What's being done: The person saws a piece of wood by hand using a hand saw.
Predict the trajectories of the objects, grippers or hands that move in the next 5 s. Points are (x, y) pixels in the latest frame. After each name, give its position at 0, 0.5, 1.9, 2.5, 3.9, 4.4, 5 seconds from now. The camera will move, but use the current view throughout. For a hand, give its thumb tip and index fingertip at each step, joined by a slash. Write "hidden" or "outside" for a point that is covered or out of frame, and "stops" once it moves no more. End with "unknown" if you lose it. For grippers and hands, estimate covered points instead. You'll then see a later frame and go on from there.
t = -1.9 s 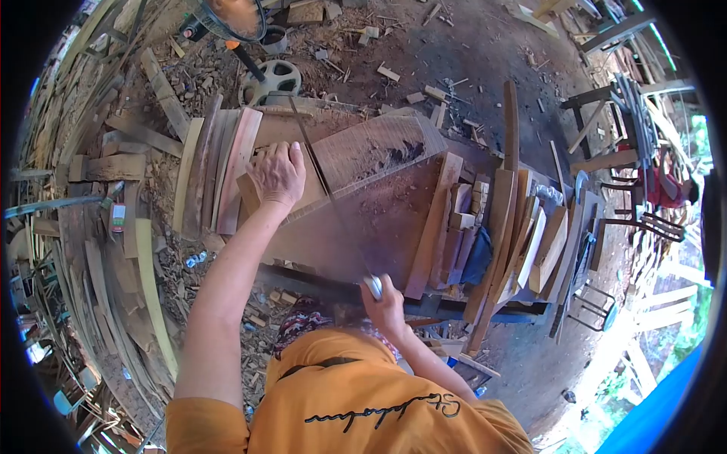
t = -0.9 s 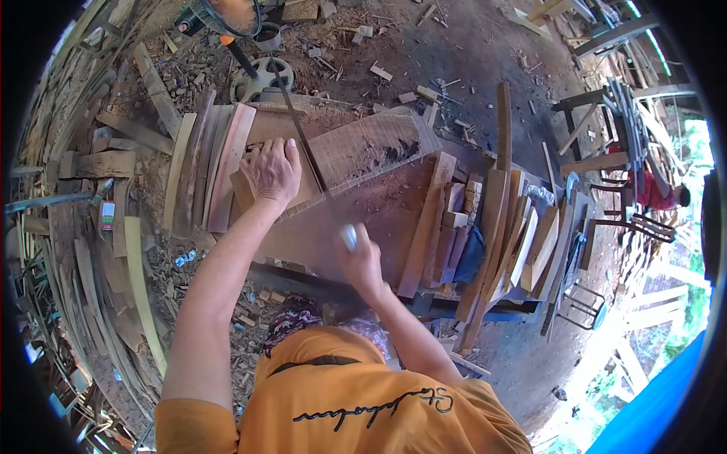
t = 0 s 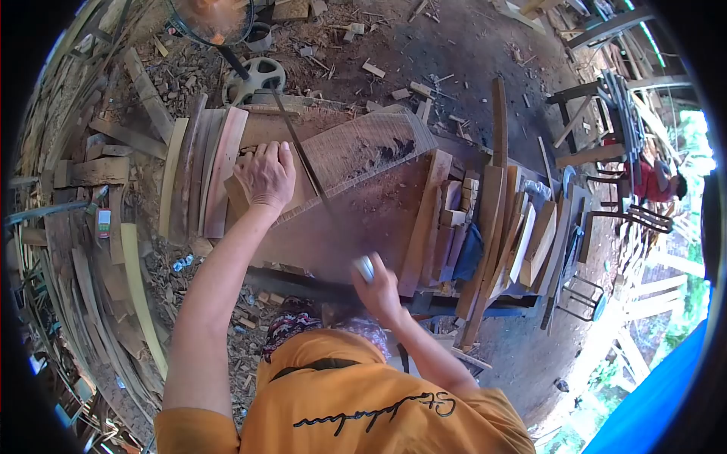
hand saw with white handle: (323, 197) (359, 257) (301, 159) (297, 148) hidden hidden hidden
short pale wood block: (250, 191) (252, 193) (254, 195) (250, 199) (218, 248) (262, 357) (190, 381)
left hand: (285, 145)/(279, 154) (283, 145)/(277, 156) (287, 154)/(274, 153) (286, 154)/(274, 154) (298, 217)/(265, 148) (311, 335)/(261, 263) (209, 380)/(181, 327)
right hand: (353, 268)/(363, 266) (394, 332)/(402, 331) (333, 233)/(344, 234) (326, 219)/(337, 217) (453, 289)/(478, 274) (314, 269)/(315, 251) (185, 312)/(184, 314)

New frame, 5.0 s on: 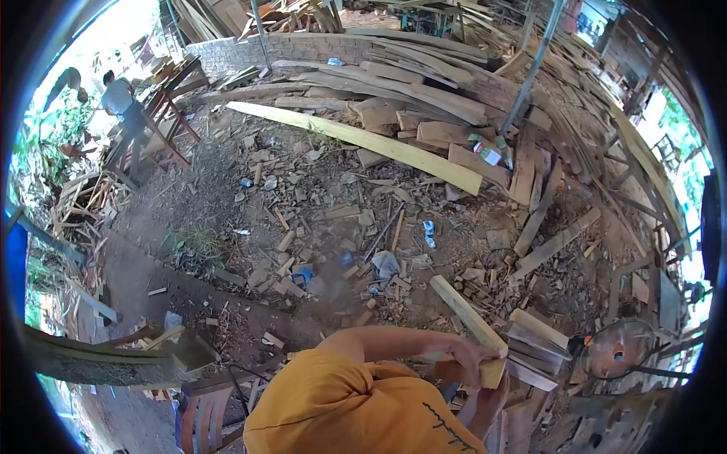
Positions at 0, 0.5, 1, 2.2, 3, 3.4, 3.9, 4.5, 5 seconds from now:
short pale wood block: (479, 371) (510, 340) (503, 442) (497, 438) (540, 339) (545, 344) (543, 350) stops
left hand: (471, 390)/(498, 361) (492, 360)/(513, 307) (517, 437)/(508, 442) (508, 436)/(499, 433) (531, 351)/(554, 338) (535, 360)/(554, 347) (513, 435)/(540, 422) (501, 438)/(534, 430) (498, 431)/(532, 425)
right hand: (507, 374)/(502, 367) (520, 363)/(512, 357) (518, 448)/(514, 442) outside/(467, 450) (450, 441)/(452, 442) (447, 444)/(447, 445) outside outside outside

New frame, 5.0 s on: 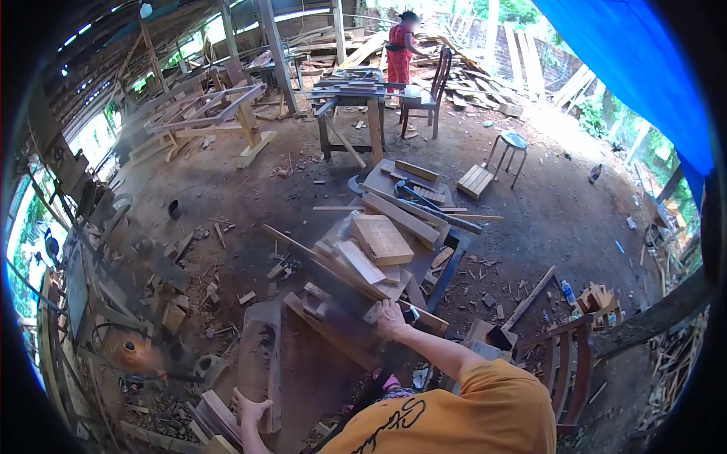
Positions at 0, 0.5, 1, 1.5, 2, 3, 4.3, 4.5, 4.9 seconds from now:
hand saw with white handle: (338, 288) (333, 283) (308, 315) (280, 362) (271, 393) (268, 397) (259, 394) (263, 394) (256, 391)
left hand: (271, 405)/(231, 388) (274, 404)/(232, 391) (275, 404)/(234, 393) (267, 395)/(230, 388) (238, 386)/(238, 388) stops
right hand: (374, 328)/(379, 303) (373, 324)/(383, 308) (352, 344)/(352, 332) (327, 388)/(323, 377) (321, 416)/(315, 405) (330, 422)/(324, 413) (311, 416)/(307, 408) (311, 415)/(307, 407) (304, 414)/(302, 407)

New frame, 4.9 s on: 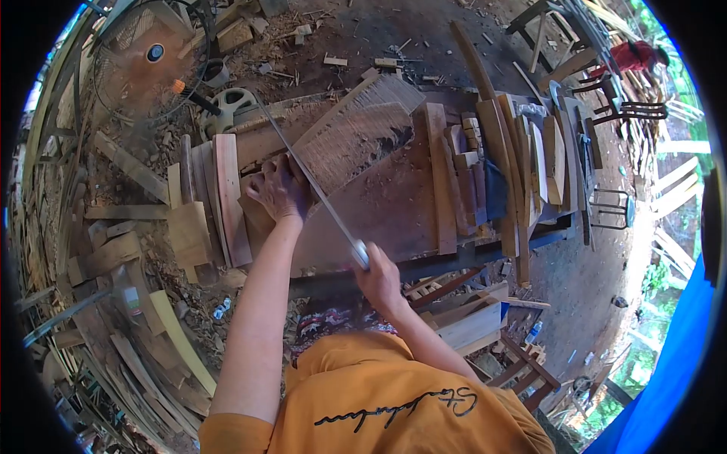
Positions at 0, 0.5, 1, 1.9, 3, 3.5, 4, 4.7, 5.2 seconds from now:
hand saw with white handle: (315, 185) (301, 165) (310, 179) (336, 205) (331, 209) (327, 201) (330, 202) (322, 199) (305, 172)
right hand: (356, 260)/(364, 252) (347, 244)/(354, 230) (348, 247)/(356, 239) (360, 258)/(369, 249) (369, 274)/(376, 268) (369, 278)/(376, 268) (362, 269)/(373, 270) (362, 276)/(373, 274) (349, 245)/(357, 237)

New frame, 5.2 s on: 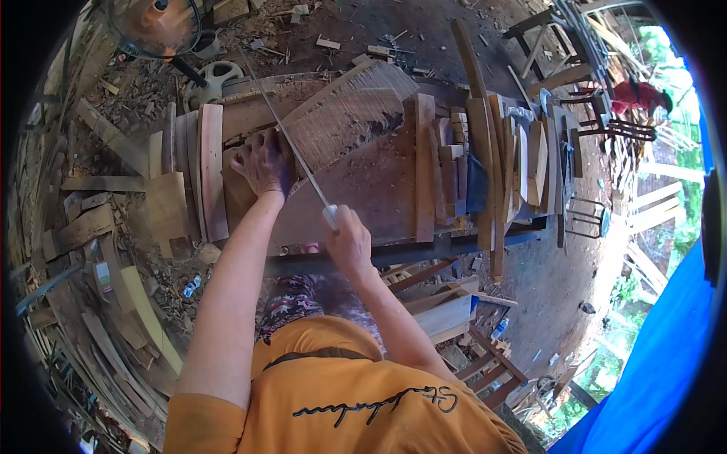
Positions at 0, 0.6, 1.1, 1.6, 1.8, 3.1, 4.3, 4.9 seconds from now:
hand saw with white handle: (293, 148) (305, 171) (301, 165) (290, 137) (304, 159) (307, 173) (303, 170) (310, 190)
right hand: (330, 225)/(340, 217) (339, 258)/(347, 249) (331, 255)/(339, 243) (320, 218)/(329, 210) (333, 244)/(342, 240) (335, 256)/(342, 246) (332, 255)/(341, 245) (340, 275)/(346, 266)

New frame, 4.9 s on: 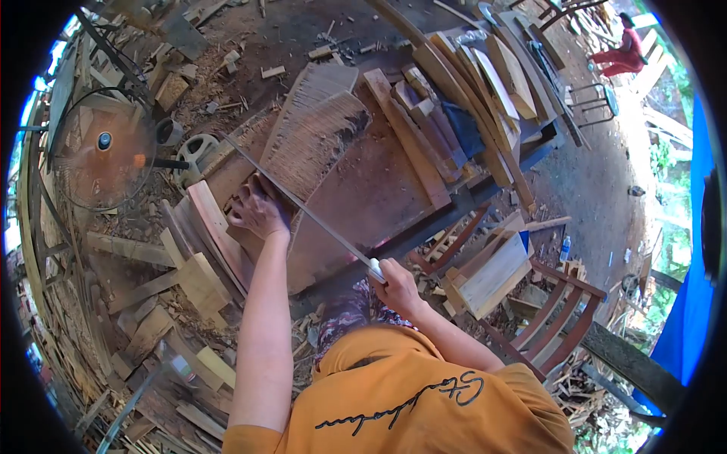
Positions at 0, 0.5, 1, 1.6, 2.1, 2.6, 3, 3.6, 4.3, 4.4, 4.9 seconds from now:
hand saw with white handle: (309, 213) (338, 232) (381, 211) (371, 217) (376, 205) (381, 193) (371, 203) (391, 187) (403, 156) stops
long rough wooden plank: (301, 159) (296, 155) (307, 230) (307, 230) (307, 230) (294, 176) (296, 171) (297, 174) (282, 168) stops
left hand: (262, 182)/(251, 179) (256, 182)/(245, 182) (263, 262)/(311, 242) unknown
right hand: (372, 275)/(373, 266) (389, 288)/(396, 278) (415, 282)/(422, 274) (413, 283)/(424, 274) unknown

